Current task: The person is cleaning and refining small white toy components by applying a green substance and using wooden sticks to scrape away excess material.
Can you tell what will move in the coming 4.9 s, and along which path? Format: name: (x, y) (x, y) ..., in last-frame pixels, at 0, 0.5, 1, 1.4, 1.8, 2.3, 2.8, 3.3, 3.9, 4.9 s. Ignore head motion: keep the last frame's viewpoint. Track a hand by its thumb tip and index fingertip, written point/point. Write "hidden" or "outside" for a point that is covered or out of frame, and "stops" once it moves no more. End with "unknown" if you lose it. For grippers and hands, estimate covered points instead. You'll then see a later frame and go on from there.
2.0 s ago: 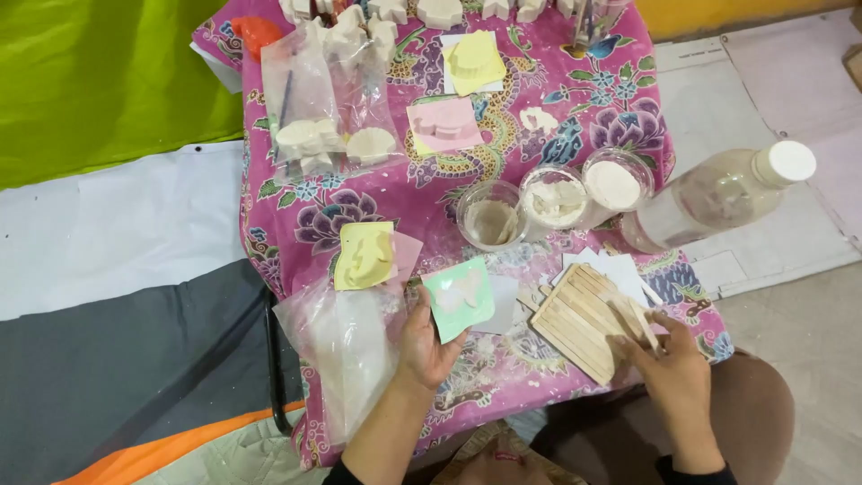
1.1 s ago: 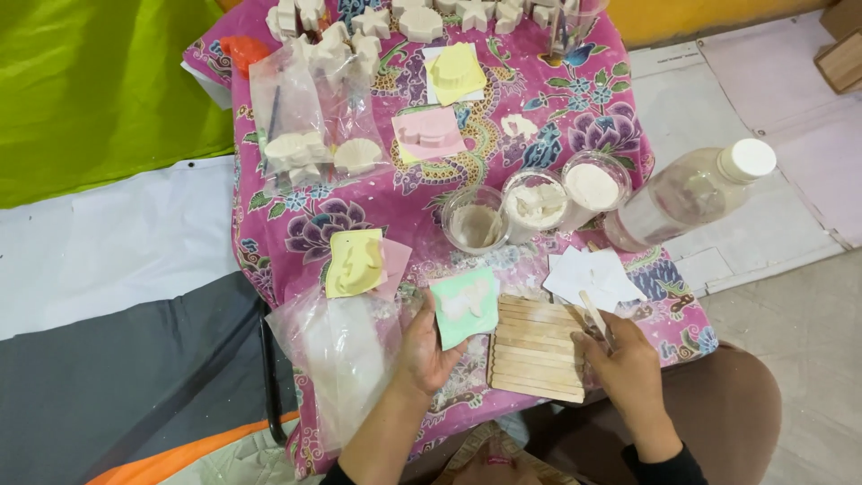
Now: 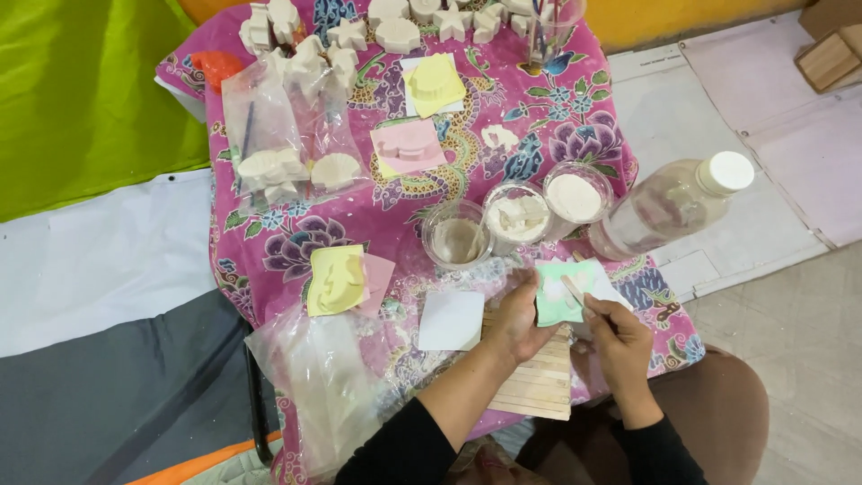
right hand: (589, 315)/(587, 304) (585, 310)/(584, 299) (591, 308)/(590, 299) (596, 307)/(601, 293) (589, 312)/(589, 301) (600, 313)/(599, 304) (598, 308)/(593, 298) (592, 320)/(588, 313) (595, 316)/(592, 310) (597, 306)/(587, 295)

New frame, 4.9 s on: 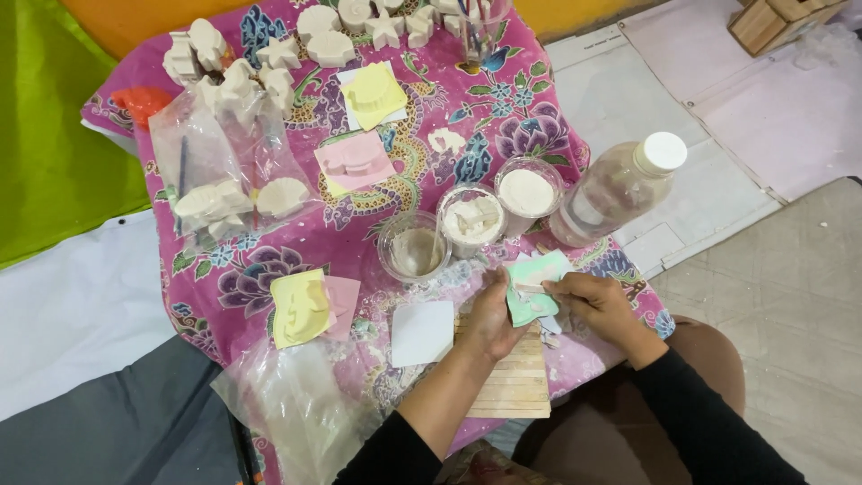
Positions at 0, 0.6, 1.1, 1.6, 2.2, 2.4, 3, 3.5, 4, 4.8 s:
wooden scraping stick: (533, 286) (548, 273) (533, 289) (553, 283) (543, 281) (540, 283) (532, 289) (543, 287) (529, 298) (531, 296)
left hand: (494, 269)/(525, 265) (491, 267)/(519, 261) (489, 263)/(506, 257) (481, 262)/(503, 252) (479, 269)/(506, 259) (481, 267)/(508, 258) (482, 268)/(511, 259) (503, 271)/(518, 259) stops
right hand: (560, 297)/(549, 289) (579, 287)/(565, 276) (554, 302)/(551, 292) (568, 308)/(565, 292) (561, 303)/(557, 289) (557, 303)/(554, 292) (557, 302)/(552, 293) (561, 307)/(556, 295) (550, 311)/(542, 302) (560, 304)/(547, 299)

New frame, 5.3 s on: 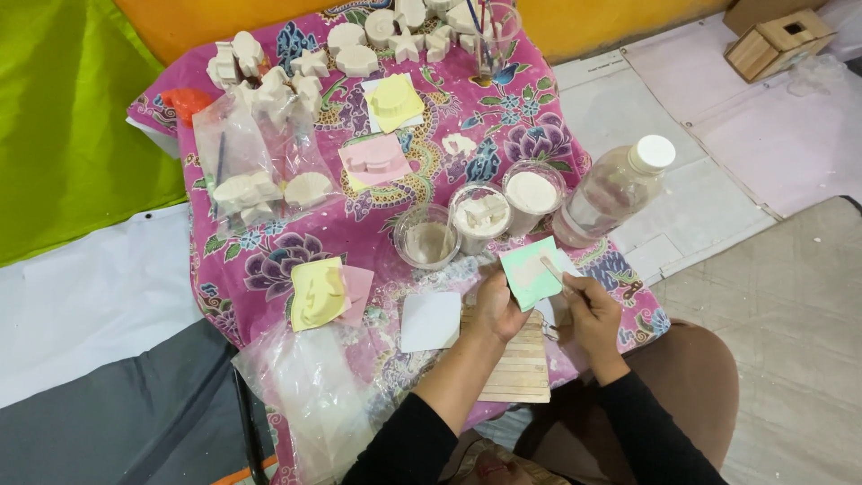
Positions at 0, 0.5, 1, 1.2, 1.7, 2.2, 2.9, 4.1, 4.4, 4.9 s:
green silicone mold: (532, 272) (531, 272) (475, 317) (419, 338) (389, 338) (392, 332) (419, 305) (416, 313) stops
white plaster figure: (532, 269) (532, 268) (476, 310) (417, 333) (388, 333) (391, 326) (419, 300) (418, 309) stops
wooden scraping stick: (554, 272) (547, 287) (536, 284) (512, 297) (515, 310) stops
white paper square: (430, 321) (430, 321) (430, 321) (430, 321) (422, 324) (466, 295) (443, 287) stops
left hand: (511, 264)/(523, 253) (512, 262)/(523, 249) (433, 295)/(467, 290) (372, 312)/(406, 308) (360, 336)/(376, 319) (351, 318)/(383, 312) (384, 317)/(390, 302) (386, 317)/(386, 322) stops
right hand: (571, 290)/(566, 279) (571, 303)/(564, 291) (560, 295)/(560, 293) (532, 299)/(530, 291) (446, 310)/(433, 292) (513, 285)/(513, 262) (456, 291)/(448, 300) (452, 303)/(448, 307) stops

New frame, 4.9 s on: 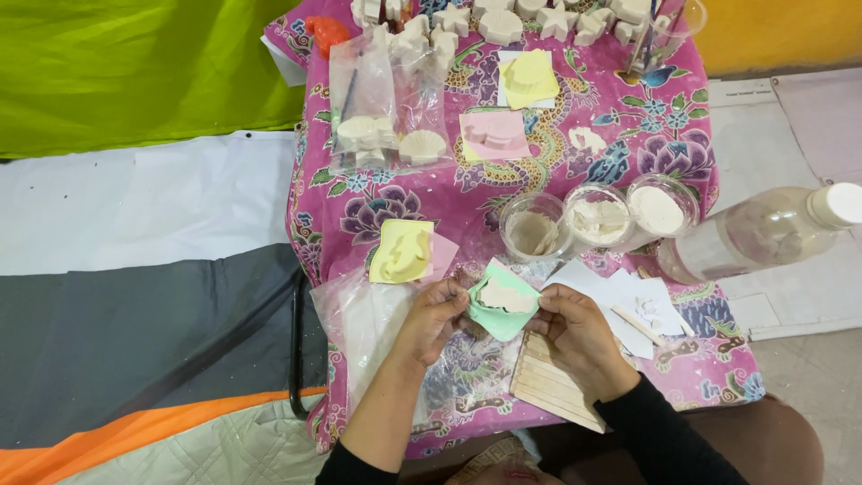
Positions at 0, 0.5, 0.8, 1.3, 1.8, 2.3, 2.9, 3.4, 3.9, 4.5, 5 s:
white plaster figure: (505, 296) (504, 296) (506, 298) (499, 299) (507, 301) (504, 301) (498, 298) (514, 304) (532, 297) (507, 318) (510, 304)
left hand: (469, 294)/(466, 299) (469, 289)/(464, 296) (467, 302)/(460, 303) (463, 288)/(460, 292) (478, 302)/(472, 299) (474, 294)/(465, 301) (483, 303)/(474, 302) (494, 312)/(486, 311) (484, 301)/(475, 297) (488, 313)/(482, 317) (483, 308)/(476, 313)
right hand: (541, 299)/(539, 304) (541, 307)/(544, 312) (542, 312)/(549, 319) (539, 308)/(523, 300) (547, 305)/(541, 315) (534, 296)/(528, 306) (500, 320)/(512, 284) (502, 316)/(524, 294) (528, 307)/(536, 288) (505, 335)/(511, 304) (512, 331)/(518, 297)

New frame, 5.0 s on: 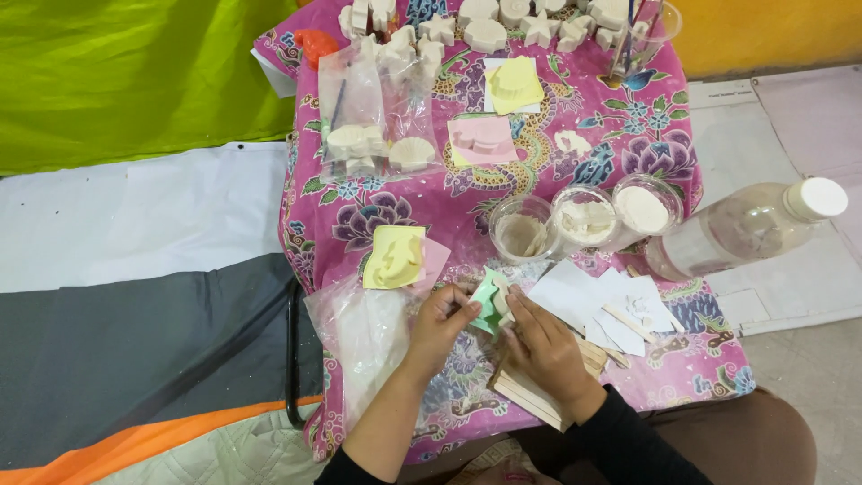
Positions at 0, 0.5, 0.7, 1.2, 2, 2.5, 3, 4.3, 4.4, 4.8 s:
green silicone mold: (486, 300) (487, 302) (487, 306) (466, 324) (471, 315) (476, 323) (491, 327) (467, 294) stops
white plaster figure: (504, 304) (517, 304) (523, 305) (548, 308) (539, 327) (536, 318) hidden (533, 325) (537, 325) (555, 334)
left hand: (478, 310)/(471, 315) (470, 305)/(462, 313) (472, 308)/(462, 316) (443, 303)/(440, 307) (451, 296)/(450, 300) (459, 301)/(459, 306) (488, 311)/(475, 299) (472, 293)/(448, 276) (476, 292)/(454, 277) (481, 295)/(457, 279)
right hand: (507, 331)/(511, 297) (523, 331)/(527, 296) (528, 333)/(532, 296) (577, 306)/(560, 299) (554, 327)/(542, 319) (542, 311)/(537, 293) (512, 312)/(515, 299) (556, 331)/(548, 317) (555, 315)/(547, 310) (565, 322)/(562, 325)

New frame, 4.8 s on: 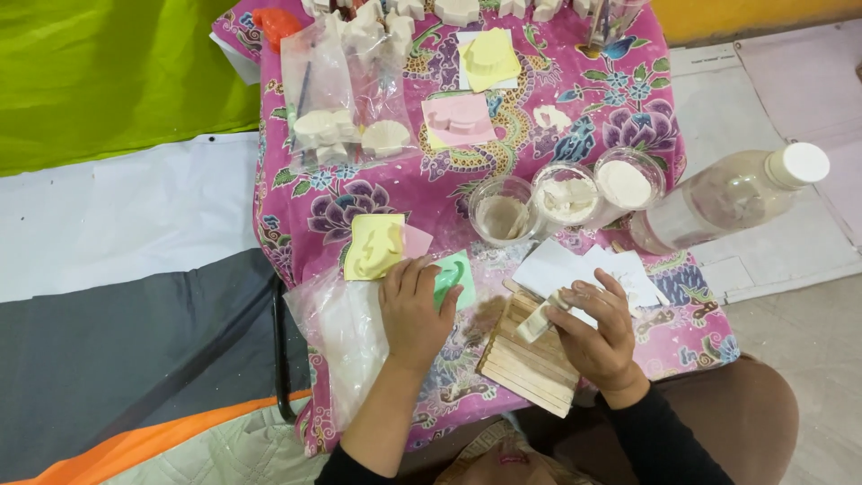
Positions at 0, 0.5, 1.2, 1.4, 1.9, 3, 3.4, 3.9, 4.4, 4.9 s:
green silicone mold: (453, 280) (436, 274) stops
white plaster figure: (540, 319) (474, 318) (481, 291) (487, 286) (491, 296) stops
wooden scraping stick: (618, 306) (618, 306) (606, 296) (620, 295) (647, 272) (502, 290) (499, 290) (511, 293) stops
left hand: (465, 284)/(440, 269) (500, 329)/(483, 282) (491, 306)/(478, 274) (489, 306)/(487, 273) (503, 316)/(496, 276) (492, 299)/(482, 272) (497, 300)/(483, 278) (501, 297)/(474, 273) (504, 312)/(500, 291) (506, 312)/(500, 284)
right hand: (550, 307)/(547, 311) (480, 323)/(480, 306) (613, 305)/(616, 299) (630, 304)/(632, 298) (664, 298)/(668, 276) (517, 320)/(517, 299) (518, 315)/(516, 301) (526, 310)/(527, 300) (525, 319)/(521, 303) (527, 318)/(524, 302)

